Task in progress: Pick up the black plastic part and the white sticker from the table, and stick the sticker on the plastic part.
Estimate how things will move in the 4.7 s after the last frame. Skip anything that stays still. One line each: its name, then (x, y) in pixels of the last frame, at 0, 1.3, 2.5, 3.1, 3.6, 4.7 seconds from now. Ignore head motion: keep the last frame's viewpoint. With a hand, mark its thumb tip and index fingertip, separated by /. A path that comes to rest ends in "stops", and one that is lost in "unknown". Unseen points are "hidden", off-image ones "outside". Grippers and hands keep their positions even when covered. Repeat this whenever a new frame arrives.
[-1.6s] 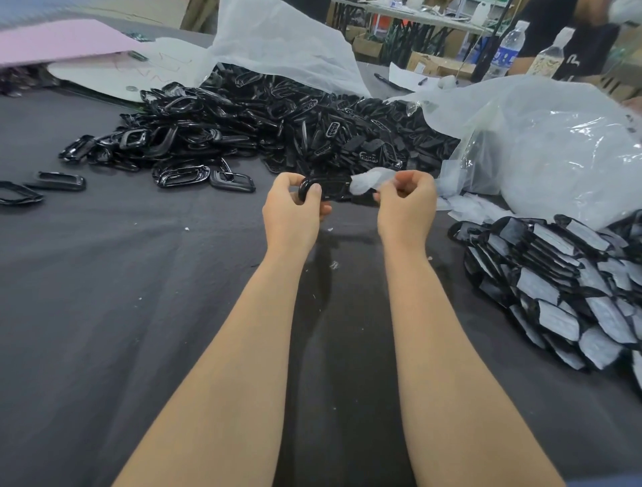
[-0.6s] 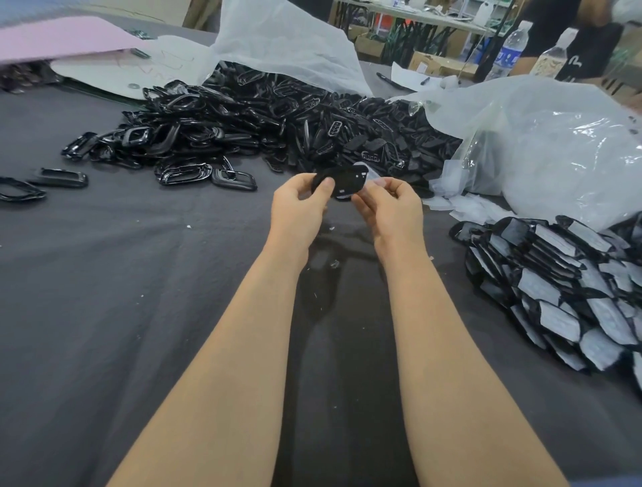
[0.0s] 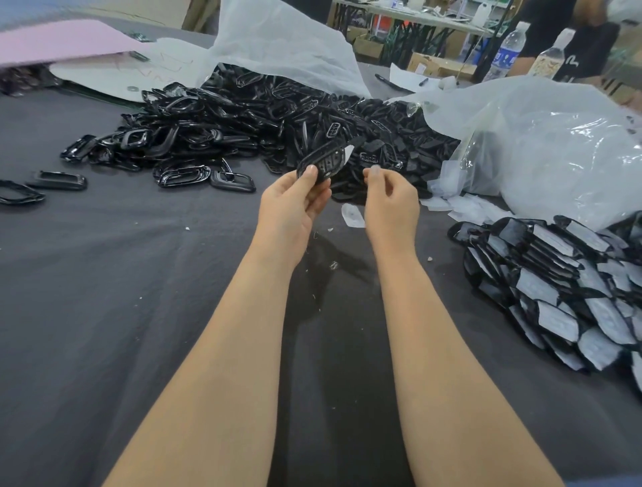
black plastic part: (323, 162) (338, 184) (327, 178) (308, 167) (334, 173) (322, 181)
white translucent sticker: (347, 154) hidden hidden (339, 181) (345, 191) (363, 181)
left hand: (316, 172)/(321, 173) (327, 185)/(335, 188) (317, 182)/(327, 190) (301, 176)/(303, 175) (324, 177)/(336, 178) (308, 181)/(315, 180)
right hand: (376, 167)/(358, 176) (340, 197)/(344, 192) (340, 191)/(338, 190) (354, 185)/(353, 179) (347, 187)/(355, 172) (375, 177)/(376, 175)

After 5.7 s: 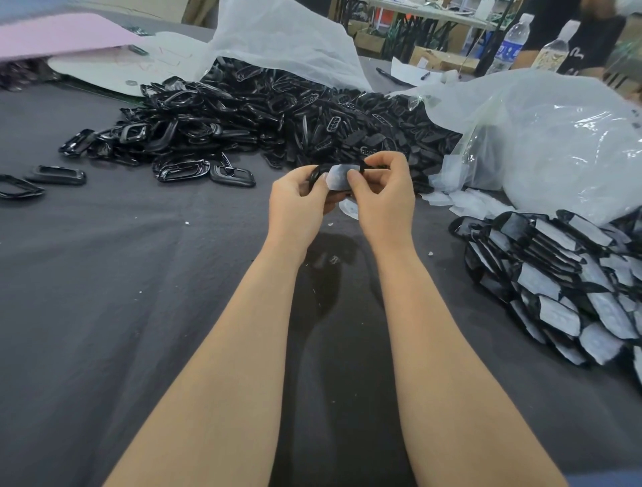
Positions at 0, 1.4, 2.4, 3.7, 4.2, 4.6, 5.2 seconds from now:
black plastic part: (336, 178) (329, 181) (312, 176) (336, 187) stops
white translucent sticker: (342, 178) (332, 180) (316, 172) (339, 187) stops
left hand: (325, 176)/(338, 170) (325, 185)/(322, 179) (315, 177)/(319, 162) (334, 182)/(341, 177) (333, 183)/(340, 178) (326, 184)/(336, 175) (330, 184)/(333, 174)
right hand: (353, 170)/(365, 161) (358, 176)/(354, 164) (327, 176)/(327, 170) (346, 182)/(349, 181) (347, 177)/(350, 174) (347, 182)/(343, 171) (343, 185)/(345, 172)

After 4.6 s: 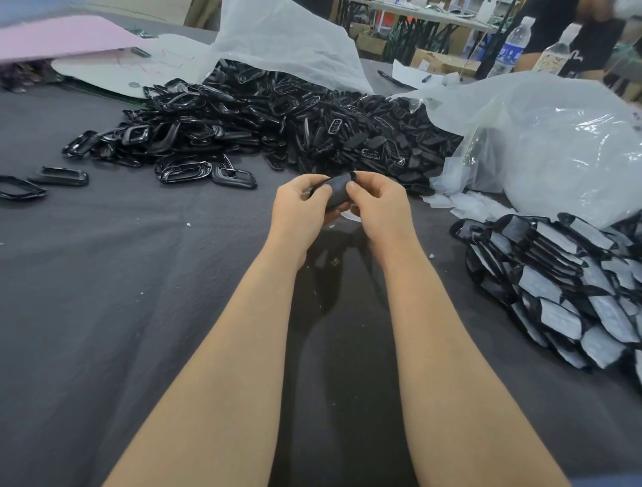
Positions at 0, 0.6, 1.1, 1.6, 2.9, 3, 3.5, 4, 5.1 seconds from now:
black plastic part: (334, 190) (334, 188) (332, 186) (331, 183) (333, 191) (336, 189) (334, 190) (334, 190) (353, 179)
white translucent sticker: (337, 190) (337, 188) (333, 185) (332, 182) (334, 191) (337, 189) (335, 189) (336, 188) (354, 178)
left hand: (327, 186)/(336, 177) (331, 187)/(334, 177) (322, 192)/(328, 179) (322, 194)/(324, 175) (314, 183)/(324, 170) (321, 182)/(320, 175) (325, 187)/(325, 184) (330, 190)/(326, 183) (338, 180)/(336, 170)
right hand: (348, 184)/(344, 173) (344, 188)/(346, 174) (346, 189)/(346, 172) (342, 190)/(343, 173) (347, 186)/(349, 181) (352, 185)/(353, 181) (343, 182)/(352, 184) (338, 187)/(350, 189) (363, 186)/(370, 170)

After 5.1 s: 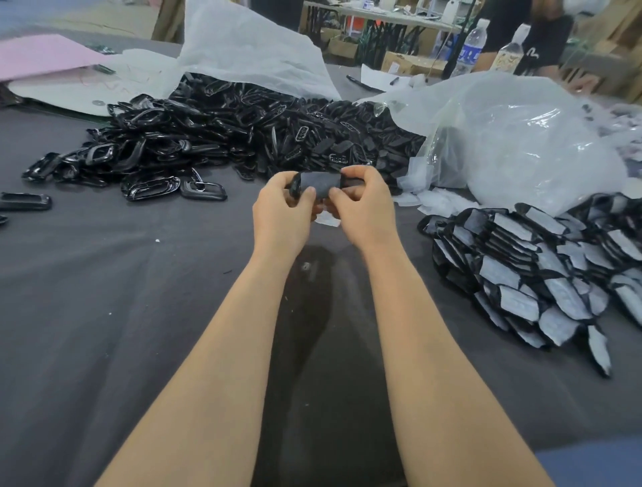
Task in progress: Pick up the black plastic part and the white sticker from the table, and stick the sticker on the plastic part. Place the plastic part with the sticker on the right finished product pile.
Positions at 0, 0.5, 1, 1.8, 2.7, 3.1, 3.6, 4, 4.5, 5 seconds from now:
black plastic part: (319, 185) (512, 219) (514, 223) (516, 208) (512, 217) stops
white translucent sticker: (320, 184) (512, 219) (514, 223) (517, 208) (512, 217) stops
black plastic oval frame: (204, 190) (204, 190) (204, 190) (204, 190) (206, 190) (286, 192) (270, 188) (272, 185) (277, 184) (279, 185)
left hand: (307, 187)/(305, 177) (482, 212)/(477, 202) (483, 217)/(470, 197) (488, 197)/(473, 179) (160, 177)/(157, 158) (273, 188)/(275, 178) (255, 186)/(256, 185) (255, 186)/(259, 179) stops
right hand: (332, 190)/(337, 175) (532, 220)/(537, 213) (527, 223)/(534, 218) (536, 208)/(535, 205) (213, 191)/(211, 187) (299, 178)/(304, 177) (322, 206)/(316, 190) (298, 197)/(306, 194) (342, 204)/(341, 192) (338, 203)/(341, 192)

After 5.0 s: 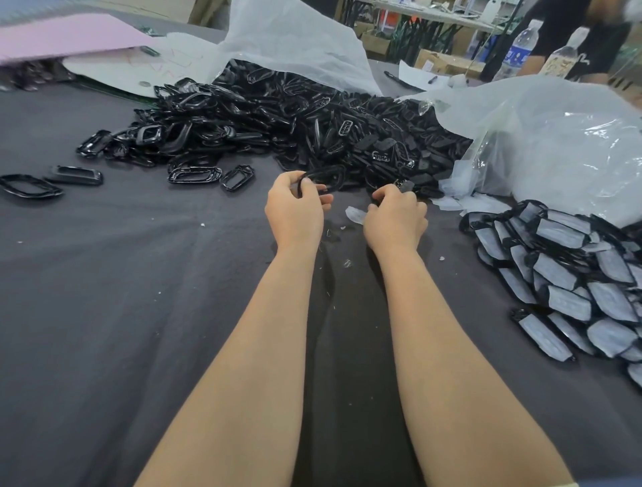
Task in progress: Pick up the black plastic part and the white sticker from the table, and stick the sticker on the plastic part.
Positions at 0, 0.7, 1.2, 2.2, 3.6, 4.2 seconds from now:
white translucent sticker: (357, 215) (357, 215) (357, 215) (357, 215) (368, 186) (345, 184)
black plastic oval frame: (321, 179) (325, 181) (334, 179) (350, 187) (319, 181) (339, 181)
black plastic insert plate: hidden (385, 207) (342, 177) (351, 187) (321, 181) (340, 181)
left hand: (300, 181)/(304, 174) (304, 181)/(311, 174) (312, 181)/(319, 168) (341, 184)/(343, 174) (306, 181)/(305, 175) (331, 183)/(331, 170)
right hand: (376, 201)/(379, 190) (383, 210)/(382, 200) (371, 178)/(376, 176) (364, 183)/(369, 184) (377, 187)/(371, 178) (360, 180)/(360, 177)

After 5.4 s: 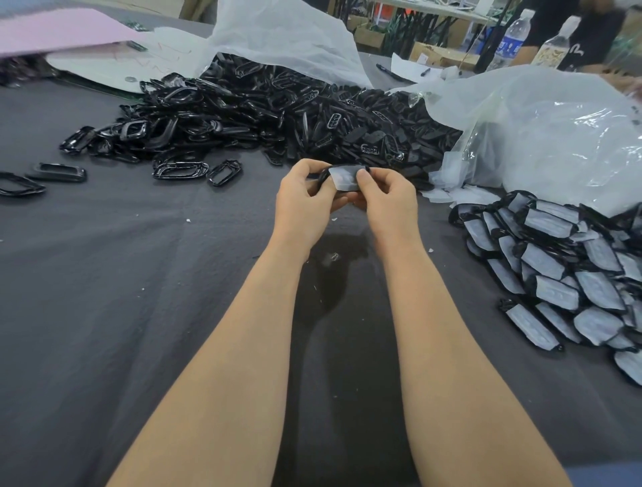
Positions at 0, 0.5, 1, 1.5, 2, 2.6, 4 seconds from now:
white translucent sticker: (345, 178) (344, 178) (343, 181) (344, 187) (347, 186) (349, 186) (559, 227)
black plastic oval frame: (343, 178) (341, 178) (341, 181) (343, 187) (346, 186) (348, 186) (551, 227)
black plastic insert plate: (344, 178) (342, 178) (342, 181) (343, 187) (346, 186) (349, 186) (553, 227)
left hand: (332, 179)/(335, 168) (334, 181)/(331, 169) (336, 182)/(333, 172) (330, 178)/(333, 177) (340, 178)/(338, 176) (334, 190)/(333, 174) (525, 228)/(519, 190)
right hand: (359, 171)/(357, 171) (357, 171)/(358, 170) (358, 176)/(355, 177) (341, 178)/(347, 176) (364, 178)/(354, 177) (358, 191)/(352, 179) (581, 246)/(582, 230)

